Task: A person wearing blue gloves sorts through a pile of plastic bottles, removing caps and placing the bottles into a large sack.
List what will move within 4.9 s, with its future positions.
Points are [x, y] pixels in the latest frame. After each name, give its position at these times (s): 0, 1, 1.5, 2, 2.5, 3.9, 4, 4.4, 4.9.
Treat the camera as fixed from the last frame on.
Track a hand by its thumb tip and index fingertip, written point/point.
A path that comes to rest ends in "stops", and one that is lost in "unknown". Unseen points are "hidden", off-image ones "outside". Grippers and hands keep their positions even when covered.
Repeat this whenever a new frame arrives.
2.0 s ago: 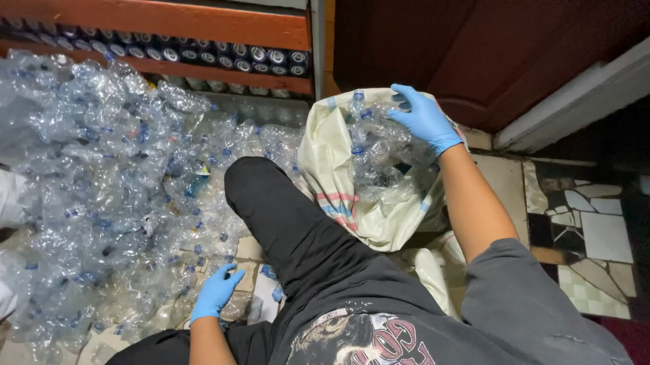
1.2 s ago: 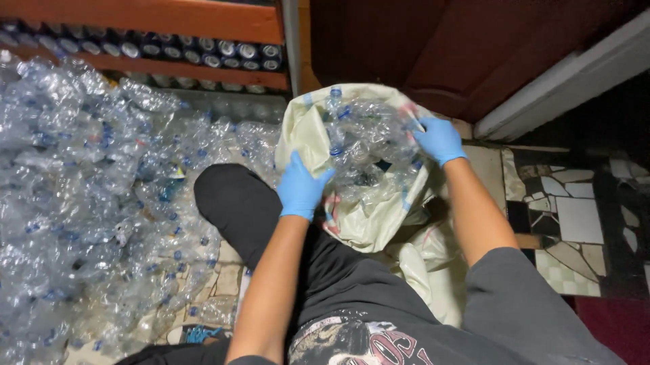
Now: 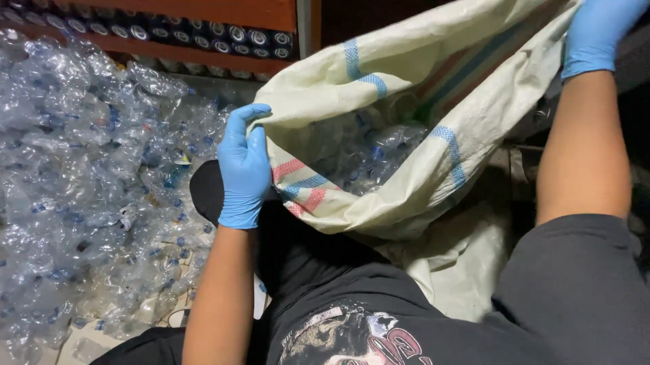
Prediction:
cream woven sack with red and blue stripes: [396, 137] [383, 127] stops
clear plastic bottle with blue neck: hidden hidden hidden hidden [186, 221] [188, 266] [186, 265] [202, 253] [185, 265]
left hand: [258, 134]/[266, 110] [122, 225]/[91, 214] [89, 275]/[83, 277] [89, 283]/[90, 284] [99, 279]/[102, 282] [182, 296]/[204, 251] [184, 292]/[205, 250] [221, 245]/[222, 243] [198, 266]/[208, 263]
right hand: [570, 10]/[563, 6] [230, 112]/[201, 91] [133, 218]/[124, 209] [178, 213]/[166, 205] [190, 216]/[191, 209] [159, 208]/[137, 241] [153, 209]/[148, 239] [156, 248]/[165, 244] [150, 268]/[162, 257]

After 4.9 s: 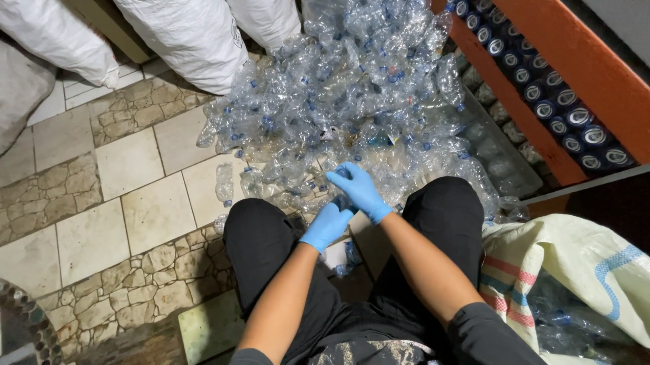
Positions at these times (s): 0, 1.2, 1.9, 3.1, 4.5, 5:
clear plastic bottle with blue neck: [343, 201] [356, 196] [351, 220] [344, 211] [350, 243] [337, 239]
left hand: [355, 212]/[352, 215] [355, 214]/[349, 199] [341, 238]/[361, 244] [356, 220]/[358, 225] [340, 244]/[361, 248] [326, 256]/[345, 258]
right hand: [327, 177]/[335, 178] [365, 150]/[351, 166] [385, 178]/[345, 187] [337, 169]/[336, 196] [378, 176]/[349, 218] [377, 218]/[342, 216]

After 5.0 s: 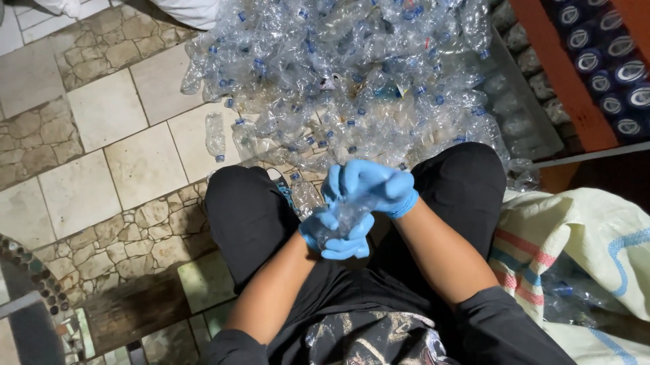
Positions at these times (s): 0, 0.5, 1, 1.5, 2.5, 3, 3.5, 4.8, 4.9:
clear plastic bottle with blue neck: [345, 215] [341, 210] [337, 201] [340, 203] [343, 176] [356, 166] outside hidden hidden
left hand: [332, 232]/[353, 233] [336, 235]/[348, 223] [357, 209]/[353, 196] [358, 209]/[355, 195] [353, 182]/[350, 182] [361, 181]/[366, 172] [377, 198]/[387, 176] [324, 135]/[324, 124] [327, 141]/[328, 129]
right hand: [392, 195]/[353, 192] [364, 204]/[337, 188] [344, 179]/[329, 169] [350, 191]/[332, 176] [332, 172]/[336, 160] [348, 158]/[359, 147] outside [403, 96]/[402, 90] [386, 99]/[385, 97]

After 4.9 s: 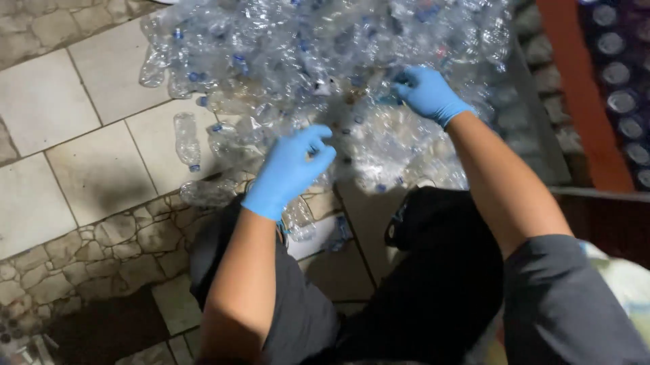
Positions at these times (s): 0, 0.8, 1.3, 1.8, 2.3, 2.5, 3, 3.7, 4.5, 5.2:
clear plastic bottle with blue neck: hidden [363, 80] [344, 155] [360, 229] [347, 194] [355, 243] [350, 241] [343, 224] [376, 272] [345, 206]
left hand: [328, 154]/[328, 133] [337, 143]/[322, 128] [347, 156]/[363, 157] [355, 234]/[384, 233] [365, 215]/[365, 212] [378, 239]/[377, 246] [366, 247]/[372, 239] [358, 220]/[360, 229] [389, 287]/[370, 299] [346, 224]/[347, 230]
right hand: [396, 88]/[394, 84] [361, 92]/[369, 76] [385, 177]/[382, 150] [367, 210]/[349, 181] [333, 194]/[352, 174] [353, 234]/[356, 219] [366, 230]/[351, 195] [341, 212]/[352, 198] [418, 183]/[381, 227] [337, 154]/[343, 175]

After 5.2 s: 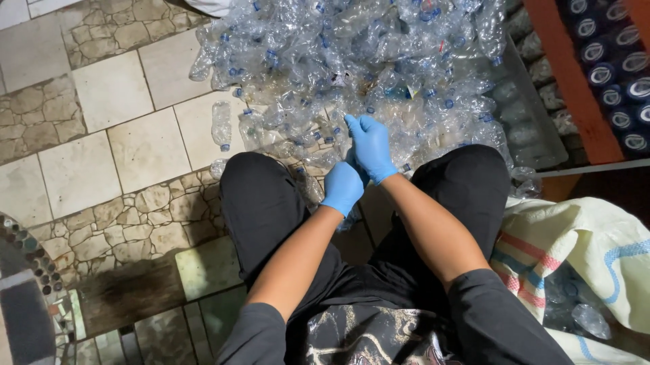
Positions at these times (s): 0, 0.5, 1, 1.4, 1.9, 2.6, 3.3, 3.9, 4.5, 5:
clear plastic bottle with blue neck: [354, 162] [347, 163] [378, 140] [599, 198] hidden hidden hidden hidden hidden hidden
clear plastic bottle with blue neck: hidden hidden hidden hidden hidden hidden hidden [399, 126] [357, 113] [384, 199]
left hand: [355, 179]/[356, 185] [345, 180]/[344, 182] [380, 166]/[379, 159] [389, 181]/[394, 154] [369, 183]/[368, 163] [382, 146]/[381, 129] [353, 133]/[347, 125] [356, 133]/[350, 128] [388, 129]/[365, 113] [382, 209]/[406, 215]
right hand: [348, 117]/[353, 136] [353, 134]/[356, 151] [372, 89]/[374, 108] [618, 131]/[594, 147] outside outside [406, 115]/[407, 106] [391, 126]/[395, 115] [360, 144]/[359, 137] [417, 150]/[363, 123]

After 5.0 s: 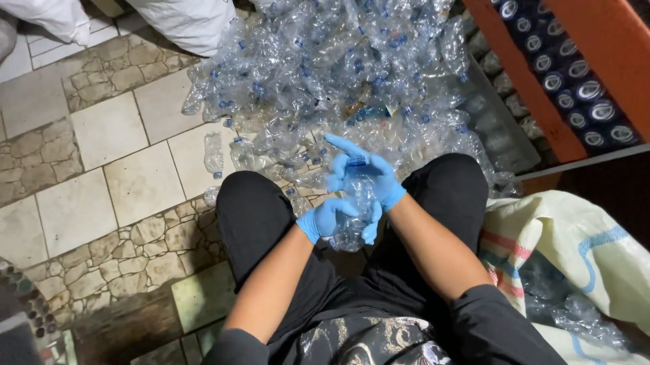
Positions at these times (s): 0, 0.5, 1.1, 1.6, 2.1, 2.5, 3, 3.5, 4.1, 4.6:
clear plastic bottle with blue neck: [353, 203] [349, 179] [350, 208] [349, 199] [349, 183] [345, 176] [337, 193] [343, 214] [345, 184] [339, 183]
left hand: [352, 212]/[374, 217] [361, 192]/[354, 175] [345, 199]/[360, 215] [335, 169]/[359, 192] [376, 196]/[361, 168] [353, 196]/[354, 181] [357, 198]/[347, 213] [347, 202]/[360, 213] [347, 205]/[340, 170] [332, 191]/[328, 172]
right hand: [377, 155]/[330, 136] [345, 135]/[343, 143] [397, 138]/[347, 142] [383, 128]/[346, 158] [365, 120]/[341, 145] [351, 131]/[337, 153] [336, 143]/[323, 155] [367, 136]/[332, 165] [346, 128]/[335, 145] [342, 138]/[335, 146]

